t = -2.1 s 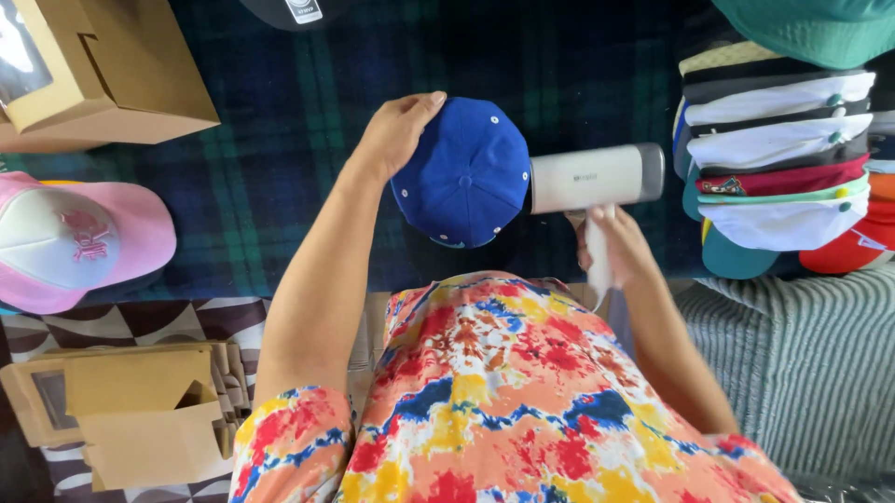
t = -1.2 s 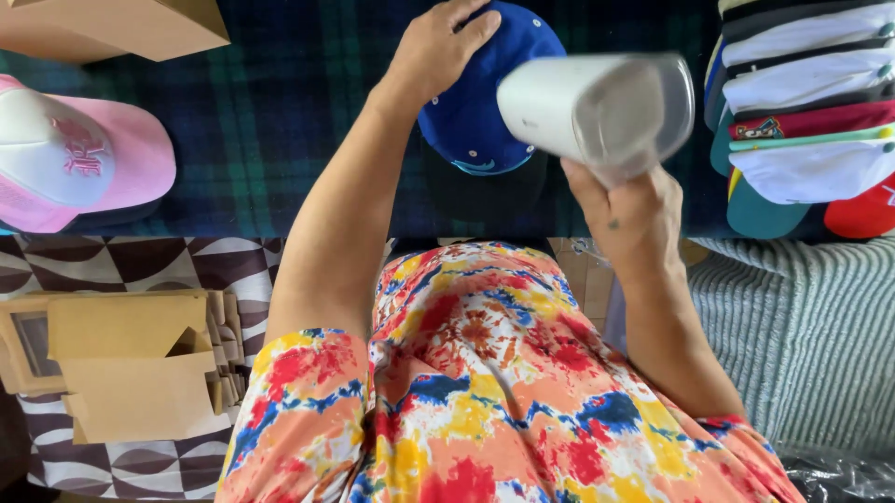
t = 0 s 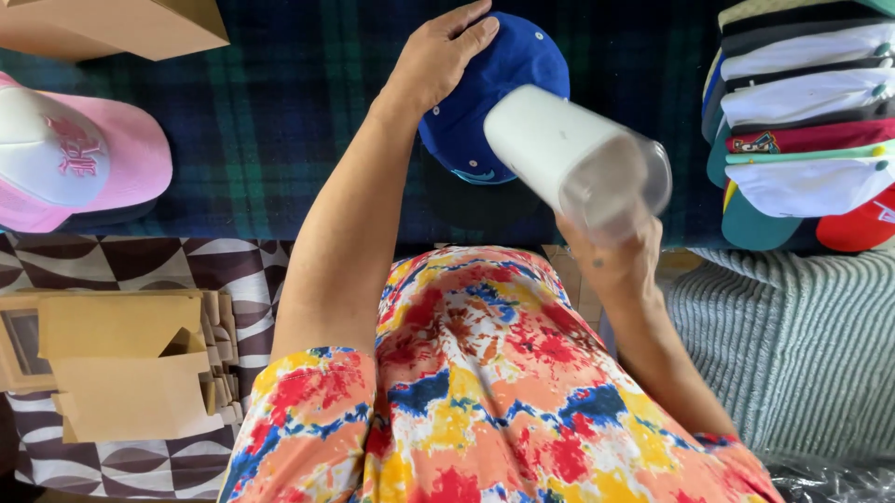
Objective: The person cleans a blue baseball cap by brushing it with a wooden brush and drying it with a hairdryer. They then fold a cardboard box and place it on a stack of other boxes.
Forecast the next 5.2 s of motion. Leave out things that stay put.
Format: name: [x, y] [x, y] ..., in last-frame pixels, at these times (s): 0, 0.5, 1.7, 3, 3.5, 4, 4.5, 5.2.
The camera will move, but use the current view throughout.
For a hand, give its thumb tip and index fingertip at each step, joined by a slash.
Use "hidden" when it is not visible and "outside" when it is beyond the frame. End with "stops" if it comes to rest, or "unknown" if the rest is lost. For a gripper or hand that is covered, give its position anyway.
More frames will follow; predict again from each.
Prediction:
blue baseball cap: [487, 103] [497, 105] [489, 106] [496, 97] [501, 71] [495, 90] [488, 96] [486, 103]
white hairdryer: [573, 159] [606, 175] [610, 70] [654, 32] outside outside outside outside
left hand: [492, 27]/[487, 2] [494, 23]/[489, 4] [433, 52]/[435, 44] [457, 122]/[444, 77] [286, 79]/[237, 10] [427, 50]/[418, 13] [470, 41]/[467, 13] [524, 35]/[522, 20]
right hand: [565, 206]/[599, 174] [583, 214]/[628, 187] [612, 132]/[646, 121] [624, 89]/[631, 97] [384, 198]/[364, 135] [486, 179]/[479, 150] stops

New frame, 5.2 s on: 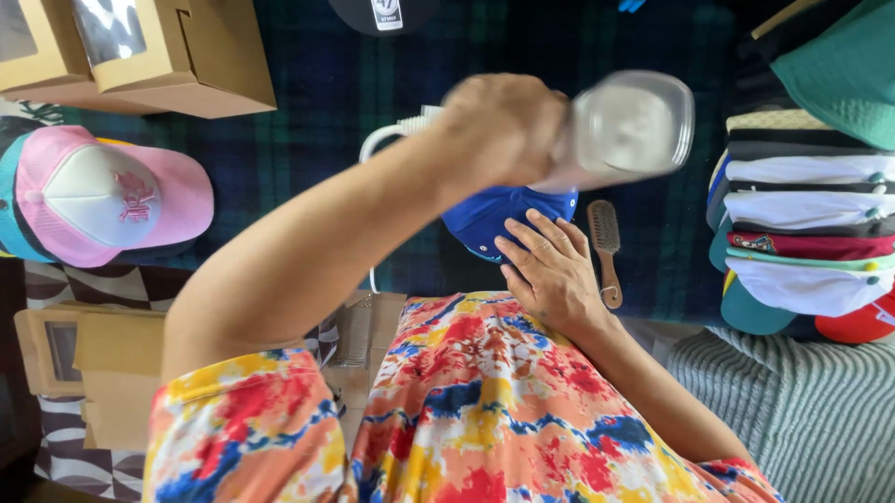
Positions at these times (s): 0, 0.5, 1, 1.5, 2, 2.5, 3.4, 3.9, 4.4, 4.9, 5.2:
blue baseball cap: [501, 217] [507, 203] [506, 184] [492, 218] [490, 199] [504, 186] [501, 206] [503, 193] [496, 190] [500, 205] [498, 209]
white hairdryer: [613, 133] [506, 131] [506, 49] [569, 115] [379, 174] [477, 230] [441, 279] [449, 265] [462, 266] [381, 193] [397, 261]
left hand: [540, 154]/[539, 137] [454, 170]/[446, 146] [463, 78]/[445, 78] [492, 153]/[489, 137] [381, 212]/[378, 204] [448, 271]/[436, 238] [448, 312]/[418, 270] [453, 293]/[438, 264] [458, 310]/[432, 279] [388, 234]/[384, 222] [410, 288]/[400, 267]
right hand: [503, 264]/[494, 241] [507, 265]/[499, 246] [511, 255]/[502, 246] [513, 252]/[502, 245] [512, 202]/[507, 177] [498, 154]/[489, 120] [501, 150]/[494, 119] [498, 150]/[490, 120] [498, 150]/[490, 121] [504, 146]/[492, 122] [524, 141]/[515, 121]

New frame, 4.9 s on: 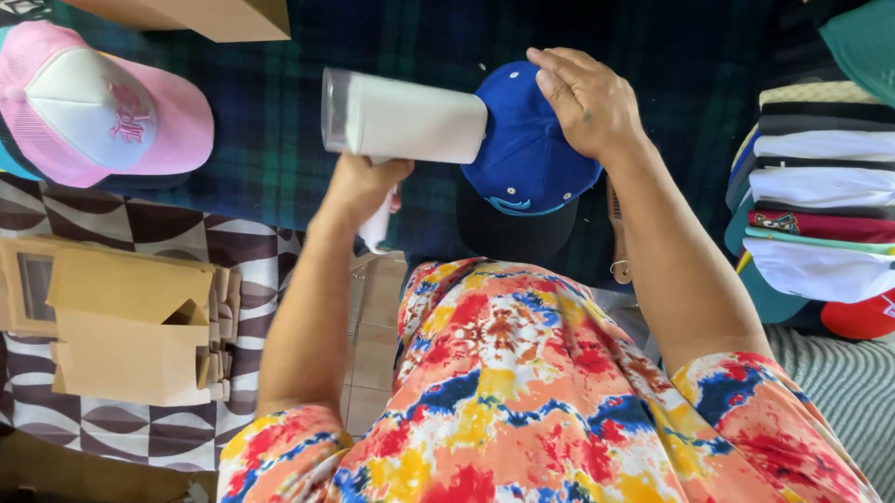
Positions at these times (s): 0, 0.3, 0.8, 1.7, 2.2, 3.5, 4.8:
white hairdryer: [403, 123] [411, 204] [653, 199] [636, 246] [575, 268] [537, 260] [507, 249]
left hand: [407, 168]/[402, 158] [422, 235]/[412, 213] [588, 275]/[608, 236] [548, 55]/[544, 48] [461, 213]/[466, 210] [460, 207]/[465, 206] [444, 194]/[471, 205]
right hand: [544, 77]/[531, 53] [569, 67]/[558, 51] [589, 242]/[596, 224] [616, 272]/[639, 256] [586, 303]/[608, 288] [561, 294]/[581, 270] [516, 273]/[540, 249]

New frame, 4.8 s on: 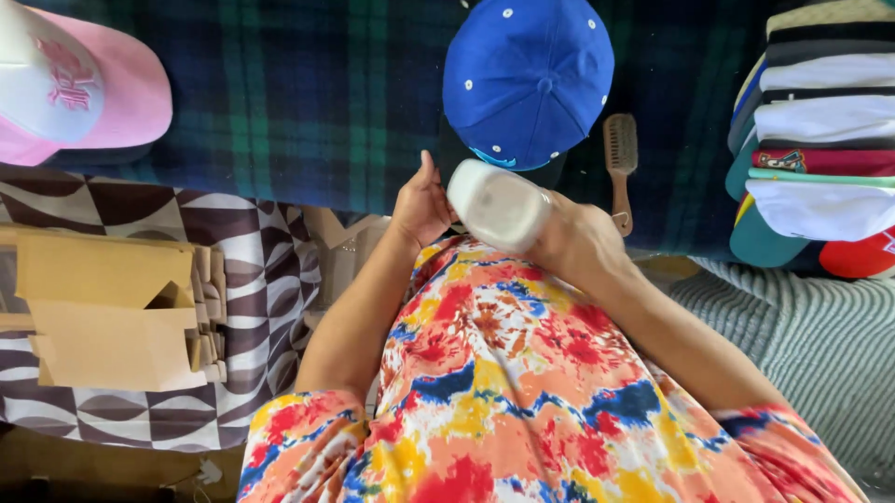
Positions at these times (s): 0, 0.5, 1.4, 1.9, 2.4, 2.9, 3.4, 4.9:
blue baseball cap: [527, 89] [521, 80] [521, 80] [518, 97] [529, 53] [531, 65] [533, 64] [544, 40]
white hairdryer: [498, 204] [339, 142] [307, 62] stops
wooden brush: [621, 162] [621, 162] [626, 149] [580, 93] [544, 32] outside outside outside
left hand: [428, 150]/[459, 160] [337, 197]/[381, 168] [322, 117]/[297, 97] [451, 176]/[438, 151] [486, 159]/[477, 129] [544, 158]/[555, 127] [544, 160]/[558, 126] [526, 65]/[487, 89]
right hand: [509, 230]/[534, 204] [365, 202]/[382, 166] [609, 188]/[630, 179] [611, 171]/[610, 139] [581, 107]/[574, 96] [610, 39]/[614, 45] [618, 59]/[611, 19] [516, 154]/[514, 138]

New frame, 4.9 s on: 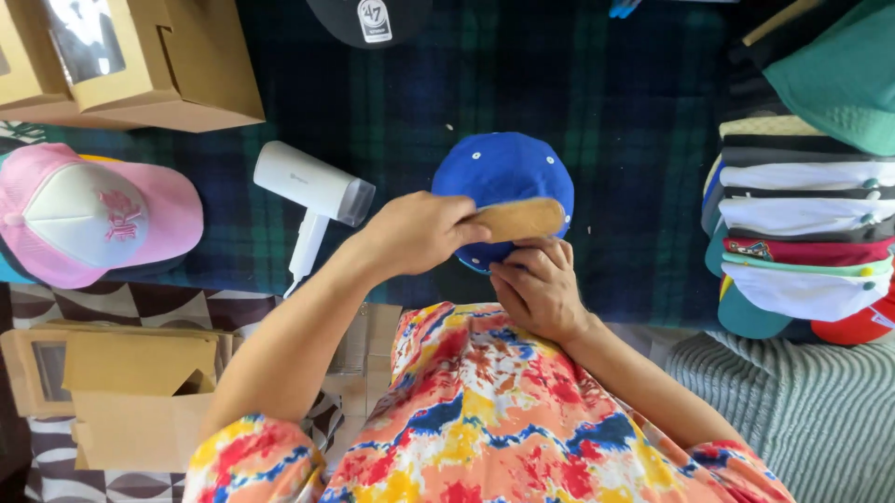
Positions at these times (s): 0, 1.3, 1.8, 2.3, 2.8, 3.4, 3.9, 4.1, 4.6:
blue baseball cap: [503, 196] [499, 208] [504, 214] [499, 214] [501, 192] [490, 192] [502, 199] stops
wooden brush: [513, 221] [495, 194] [434, 207] [439, 251] [463, 297] [599, 215] [633, 225] stops
left hand: [489, 218]/[461, 229] [483, 239]/[462, 239] [421, 241]/[423, 245] [452, 274]/[460, 269] [438, 255]/[436, 252] [429, 248]/[435, 249] [430, 239]/[427, 226] [427, 212]/[423, 192] [437, 194]/[438, 171]
right hand: [490, 277]/[488, 264] [527, 246]/[531, 241] [532, 244]/[536, 244] [468, 292]/[471, 266] [515, 309]/[500, 299] [597, 242]/[594, 257] [605, 248]/[631, 228] [582, 211]/[570, 189] [584, 178]/[562, 169]

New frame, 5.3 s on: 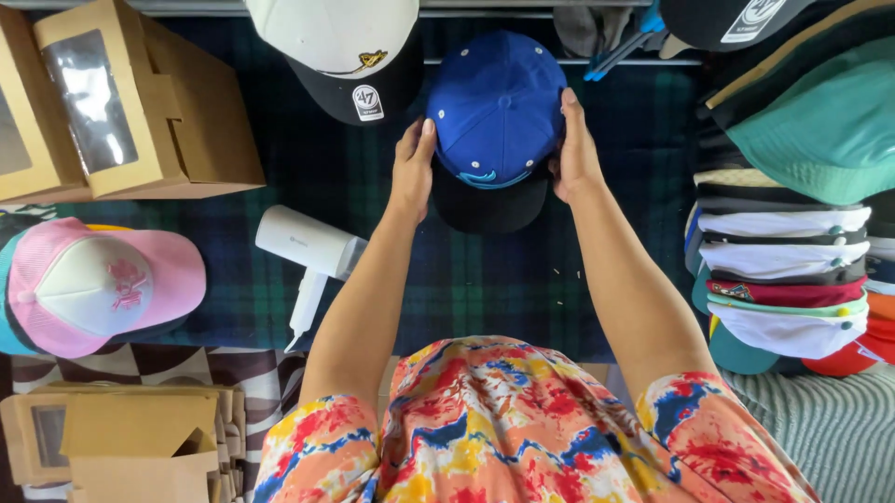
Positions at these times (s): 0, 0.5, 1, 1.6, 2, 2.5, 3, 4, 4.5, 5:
blue baseball cap: [496, 119] [505, 160] [490, 279] [489, 303] [490, 308] [501, 340] [488, 290] [490, 266] [480, 268] [507, 241]
left hand: [429, 117]/[423, 113] [434, 180]/[417, 137] [437, 284]/[444, 264] [435, 326]/[446, 277] [448, 305]/[461, 298] [482, 310]/[500, 316] [459, 280]/[465, 252] [489, 232]/[481, 235] [478, 241]/[473, 236] [461, 204]/[460, 215]
right hand: [571, 90]/[558, 92] [590, 158]/[588, 123] [542, 285]/[541, 247] [538, 309]/[532, 283] [545, 292]/[543, 288] [517, 353]/[509, 324] [515, 307]/[527, 308] [514, 239]/[505, 215] [499, 266]/[498, 260] [575, 244]/[574, 239]

